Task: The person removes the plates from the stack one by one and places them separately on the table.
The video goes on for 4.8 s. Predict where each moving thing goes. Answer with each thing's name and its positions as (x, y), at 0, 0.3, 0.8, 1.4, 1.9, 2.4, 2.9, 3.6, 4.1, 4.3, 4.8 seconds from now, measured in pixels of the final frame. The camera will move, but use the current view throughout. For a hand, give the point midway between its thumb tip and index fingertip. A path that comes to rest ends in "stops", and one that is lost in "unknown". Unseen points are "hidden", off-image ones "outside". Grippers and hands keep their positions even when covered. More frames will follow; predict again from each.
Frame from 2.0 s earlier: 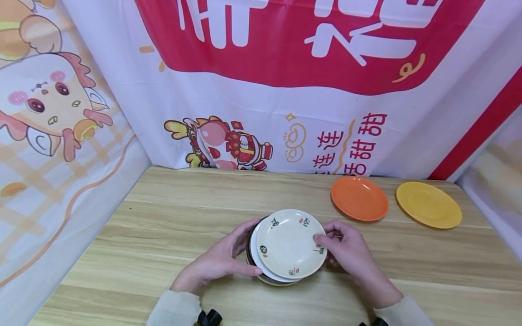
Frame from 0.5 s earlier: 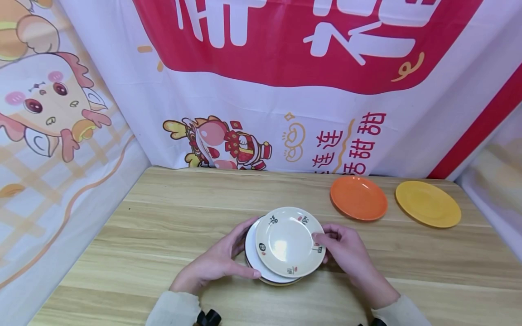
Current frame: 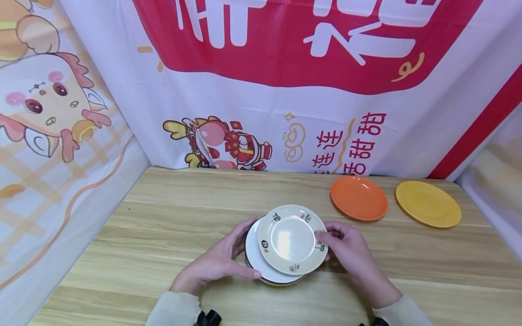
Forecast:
cream plate with small floral prints: (293, 240) (294, 237) (297, 234) (299, 230) (303, 211) (304, 198) (301, 196) (298, 193) stops
right hand: (312, 232) (314, 230) (315, 228) (318, 225) (322, 212) (320, 205) (316, 204) stops

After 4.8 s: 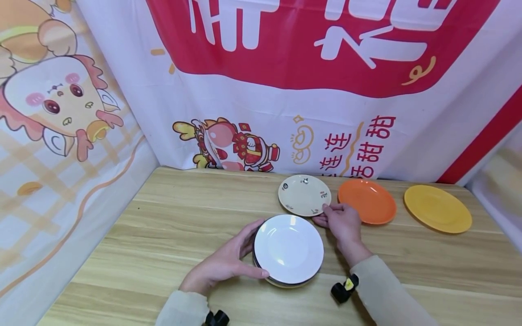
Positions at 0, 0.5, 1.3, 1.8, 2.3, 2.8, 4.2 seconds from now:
right hand: (322, 205) (322, 206) (314, 223) (312, 234) (311, 238) (312, 238) (318, 232)

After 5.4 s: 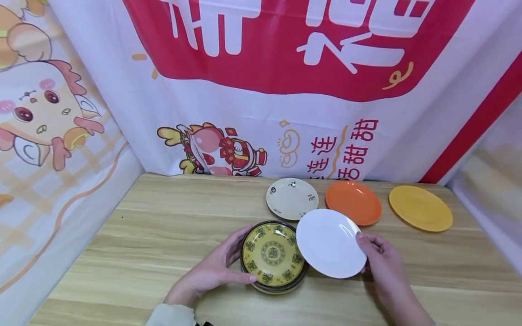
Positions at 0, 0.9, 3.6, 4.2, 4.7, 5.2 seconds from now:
plain white plate: (332, 244) (362, 241) hidden hidden hidden (441, 271)
right hand: (351, 236) (381, 237) unknown

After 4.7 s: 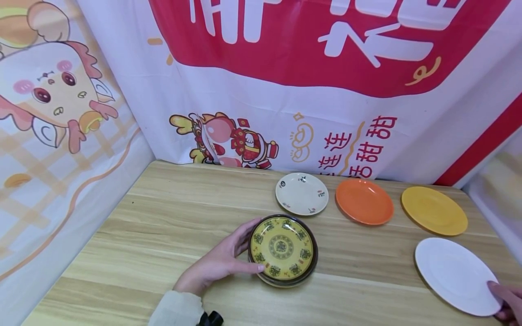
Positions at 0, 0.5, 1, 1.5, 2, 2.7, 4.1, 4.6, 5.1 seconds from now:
yellow patterned plate with dark rim: (282, 248) (282, 248) (282, 248) (282, 248) (282, 249) (282, 248) (286, 249) (288, 250) (293, 249)

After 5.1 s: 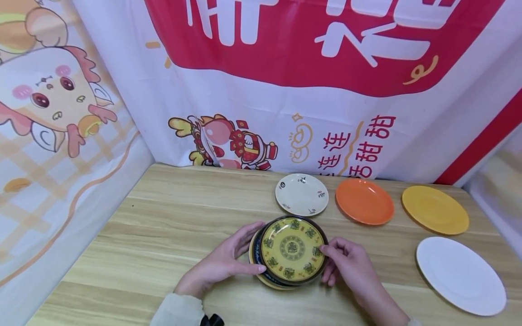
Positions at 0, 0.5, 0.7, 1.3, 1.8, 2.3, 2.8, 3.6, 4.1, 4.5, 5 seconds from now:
yellow patterned plate with dark rim: (294, 250) (294, 249) (295, 249) (306, 240) (337, 238) (356, 249) (364, 264) (363, 266) (369, 269) (376, 261) (376, 261)
right hand: (315, 250) (316, 249) (318, 247) (329, 236) (359, 232) (376, 240) (382, 249) (381, 256) (387, 258) (388, 248) (319, 243)

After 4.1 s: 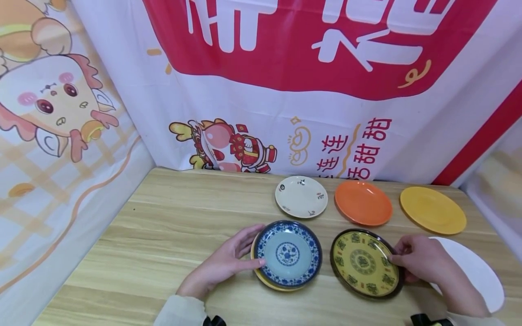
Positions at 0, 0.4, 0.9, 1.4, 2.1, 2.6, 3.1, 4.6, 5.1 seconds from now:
yellow patterned plate with dark rim: (367, 264) (374, 255) stops
blue floral plate: (288, 254) (288, 254) (288, 254) (288, 254) (287, 254) (285, 255) (283, 255) (272, 254) (265, 248)
right hand: (386, 257) (386, 247) (319, 243) (298, 254) (295, 254) stops

